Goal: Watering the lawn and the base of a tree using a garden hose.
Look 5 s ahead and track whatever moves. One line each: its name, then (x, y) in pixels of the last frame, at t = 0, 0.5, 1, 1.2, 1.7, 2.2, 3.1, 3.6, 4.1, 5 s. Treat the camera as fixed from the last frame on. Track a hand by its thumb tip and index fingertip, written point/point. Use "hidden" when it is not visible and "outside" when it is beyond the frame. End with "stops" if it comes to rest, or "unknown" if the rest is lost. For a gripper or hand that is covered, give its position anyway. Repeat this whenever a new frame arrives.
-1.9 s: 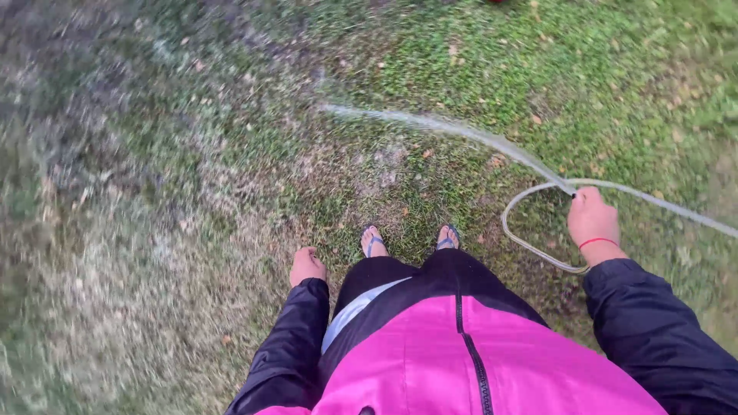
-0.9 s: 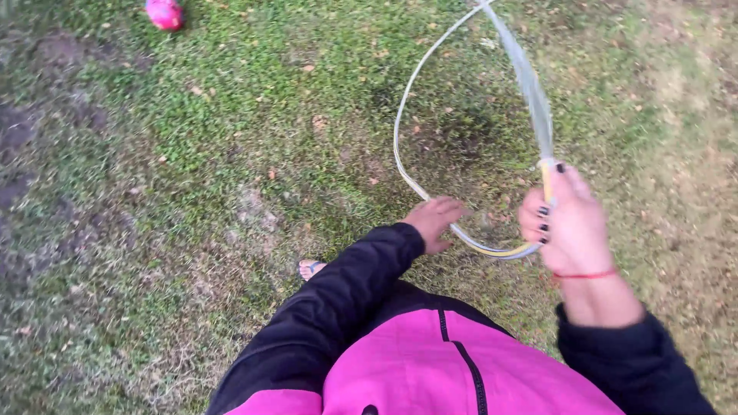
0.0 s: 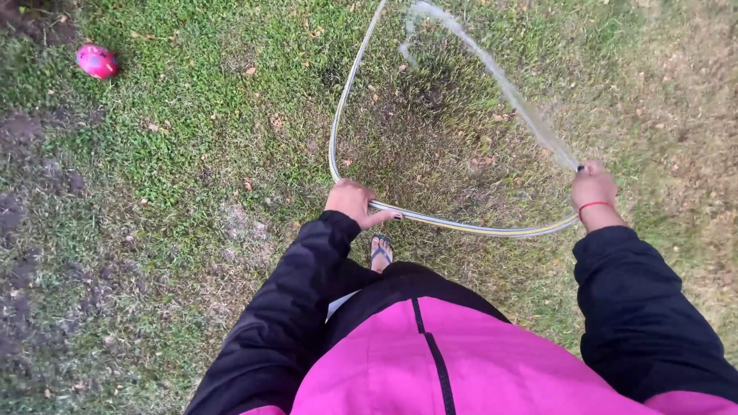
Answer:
striped garden hose: (444, 224) (417, 242) (374, 236) (367, 223) (375, 214) (403, 234) (418, 263) (417, 265) (412, 261) (385, 233)
left hand: (398, 216)/(366, 210) (369, 215)/(351, 200) (328, 199)/(323, 182) (323, 193)/(318, 173) (330, 188)/(310, 171) (371, 210)/(351, 194) (394, 234)/(374, 213) (395, 239)/(375, 216) (382, 232)/(362, 210) (337, 218)/(303, 219)
right hand: (587, 173)/(577, 173) (563, 254)/(556, 256) (497, 250)/(488, 256) (497, 232)/(489, 241) (501, 212)/(497, 217) (525, 253)/(522, 251) (534, 288)/(528, 286) (534, 298)/(528, 298) (536, 276)/(531, 274) (564, 211)/(555, 202)

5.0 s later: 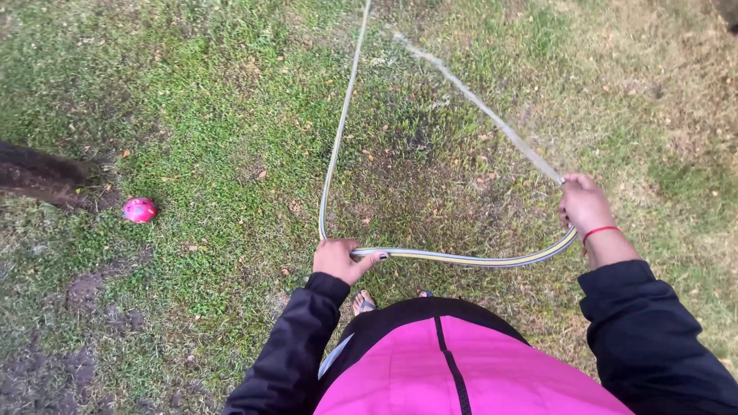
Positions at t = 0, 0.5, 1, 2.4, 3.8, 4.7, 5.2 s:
striped garden hose: (427, 255) (425, 255) (426, 245) (418, 241) (422, 238) (420, 241) (416, 241)
left hand: (382, 253)/(353, 265) (384, 255)/(357, 268) (384, 246)/(359, 262) (374, 241)/(348, 257) stops
right hand: (569, 184)/(559, 180) (555, 181)/(550, 174) (552, 170)/(550, 169) (543, 154)/(535, 153) (554, 149)/(545, 145) (546, 142)/(531, 142) (532, 141)/(519, 139)

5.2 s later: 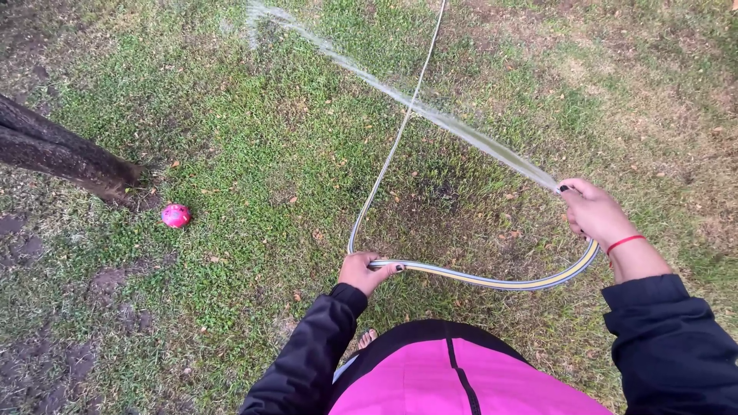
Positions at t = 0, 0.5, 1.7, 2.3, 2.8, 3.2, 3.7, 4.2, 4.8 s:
striped garden hose: (444, 271) (444, 266) (437, 251) (433, 251) (435, 252) (435, 254) (434, 254) (434, 258) (432, 260)
left hand: (401, 265)/(379, 275) (401, 260)/(377, 271) (393, 251)/(381, 260) (392, 250)/(373, 261) (393, 250)/(375, 262) (393, 251)/(377, 261) (392, 250)/(374, 262) (393, 255)/(376, 266) (391, 258)/(374, 269)
right hand: (564, 193)/(552, 190) (571, 189)/(559, 191) (573, 170)/(562, 170) (574, 171)/(562, 174) (578, 173)/(567, 175) (573, 180)/(563, 178) (574, 186)/(564, 184) (565, 179)/(553, 177) (550, 173)/(540, 172)

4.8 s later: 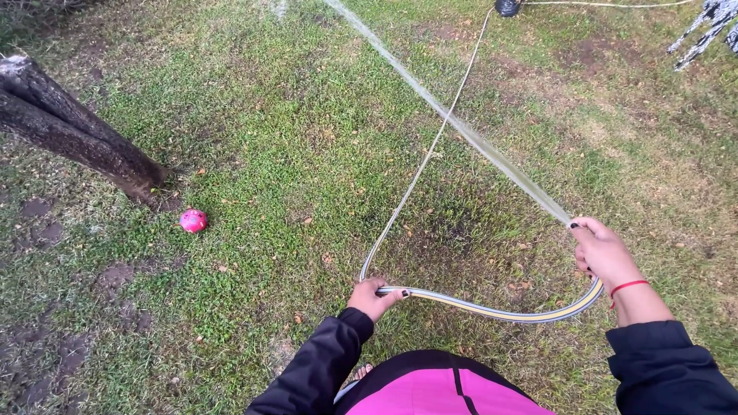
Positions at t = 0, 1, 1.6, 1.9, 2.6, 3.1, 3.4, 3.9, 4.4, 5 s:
left hand: (406, 291)/(388, 300) (405, 294)/(384, 304) (403, 293)/(387, 301) (403, 292)/(386, 301) (402, 290)/(387, 299) (404, 289)/(388, 297) (404, 289)/(387, 298) (404, 289)/(381, 278) (404, 290)/(388, 298) (402, 292)/(385, 300)
right hand: (574, 229)/(564, 227) (561, 209)/(552, 208) (566, 205)/(555, 202) (570, 201)/(560, 204) (575, 203)/(566, 206) (581, 208)/(572, 208) (584, 209)/(574, 208) (584, 214)/(575, 216) (586, 212)/(575, 214) (578, 210)/(568, 212)

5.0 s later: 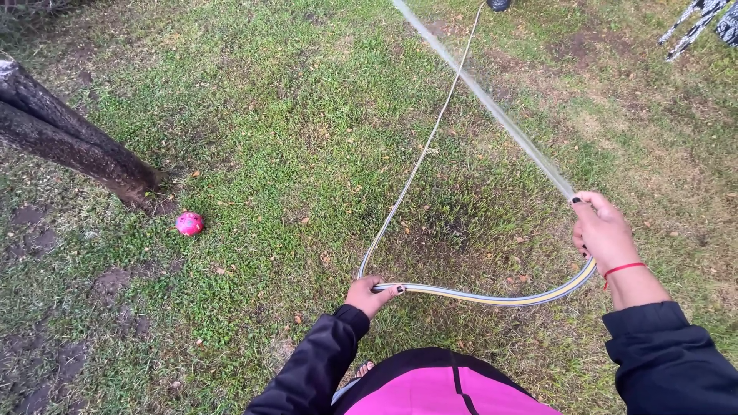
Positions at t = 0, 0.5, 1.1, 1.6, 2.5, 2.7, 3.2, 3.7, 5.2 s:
striped garden hose: (445, 292) (444, 290) (445, 287) (452, 286) (433, 240) (408, 217) (375, 169) (380, 136) (363, 80)
left hand: (401, 288)/(385, 297) (401, 286)/(383, 295) (401, 284)/(386, 293) (406, 285)/(391, 295) (385, 257)/(377, 269) (366, 232)/(356, 250) (338, 183)/(333, 198) (338, 150)/(335, 162) (325, 90)/(324, 100)
right hand: (575, 202)/(566, 205) (576, 203)/(566, 202) (587, 198)/(576, 199) (596, 195)/(584, 195) (537, 148)/(531, 149) (506, 135)/(501, 133) (465, 95)/(461, 96) (459, 71)/(455, 76) (444, 28)/(442, 32)

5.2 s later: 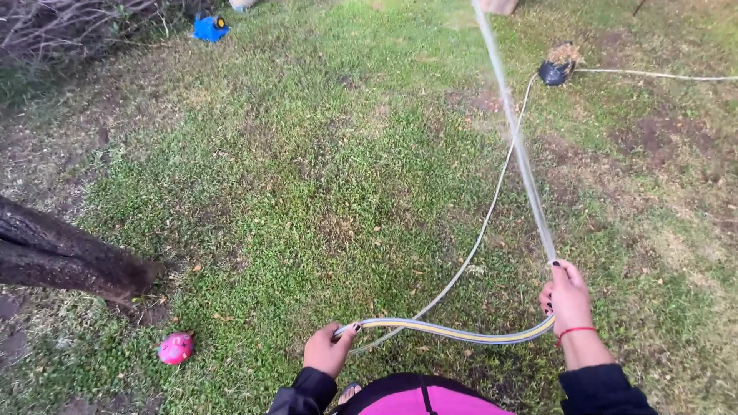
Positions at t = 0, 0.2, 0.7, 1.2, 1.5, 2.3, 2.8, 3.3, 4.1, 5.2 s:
striped garden hose: (415, 325) (414, 322) (414, 322) (419, 328) (421, 328) (422, 335) (421, 338) (419, 339) (408, 335) (402, 338)
left hand: (353, 328)/(351, 340) (352, 326)/(349, 336) (351, 327)/(351, 334) (358, 330)/(348, 351) (361, 332)/(355, 352) (365, 335)/(357, 354) (364, 338)/(357, 357) (361, 341)/(356, 357) (348, 343)/(346, 359) (343, 345)/(339, 363)
right hand: (554, 266)/(545, 263) (558, 264)/(550, 259) (558, 263)/(550, 258) (562, 266)/(555, 262) (564, 270)/(556, 266) (564, 289)/(558, 284) (561, 292)/(557, 286) (559, 282)/(552, 276) (539, 262)/(530, 259) (534, 265)/(528, 260)

